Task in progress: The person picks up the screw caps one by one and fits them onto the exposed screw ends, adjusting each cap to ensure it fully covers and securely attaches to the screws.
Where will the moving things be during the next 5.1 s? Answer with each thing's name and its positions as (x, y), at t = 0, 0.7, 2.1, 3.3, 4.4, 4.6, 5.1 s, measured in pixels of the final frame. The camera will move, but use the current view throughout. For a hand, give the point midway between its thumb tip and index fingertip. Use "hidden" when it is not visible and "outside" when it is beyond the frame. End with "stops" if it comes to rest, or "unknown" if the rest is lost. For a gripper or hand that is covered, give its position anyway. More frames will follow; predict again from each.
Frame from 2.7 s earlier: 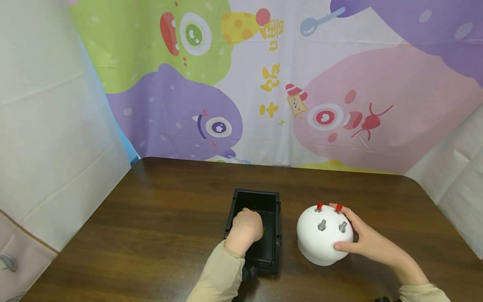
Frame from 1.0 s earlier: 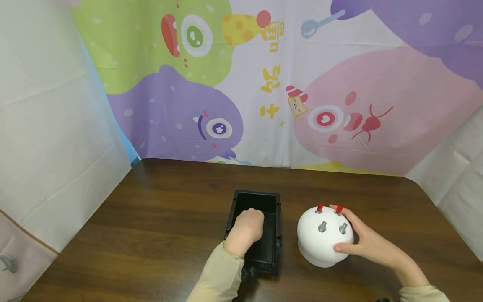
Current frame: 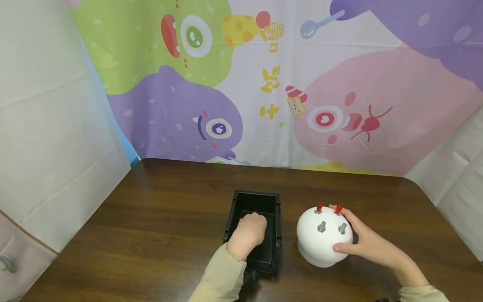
left hand: (257, 229) (262, 217) (303, 209) (335, 223) (340, 225) stops

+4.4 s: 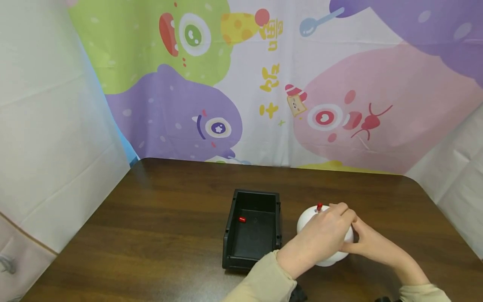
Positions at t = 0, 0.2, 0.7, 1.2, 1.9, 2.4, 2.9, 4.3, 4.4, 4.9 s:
left hand: (340, 224) (340, 226) (338, 227) (336, 228) (336, 227) (338, 217) (303, 201) (258, 215) (257, 216) (256, 219)

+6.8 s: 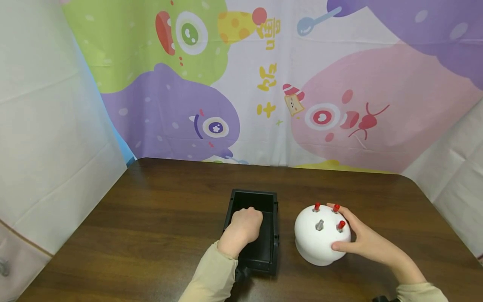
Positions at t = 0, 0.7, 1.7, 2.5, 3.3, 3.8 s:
left hand: (253, 224) (263, 208) (297, 210) (312, 212) (318, 214) (319, 216)

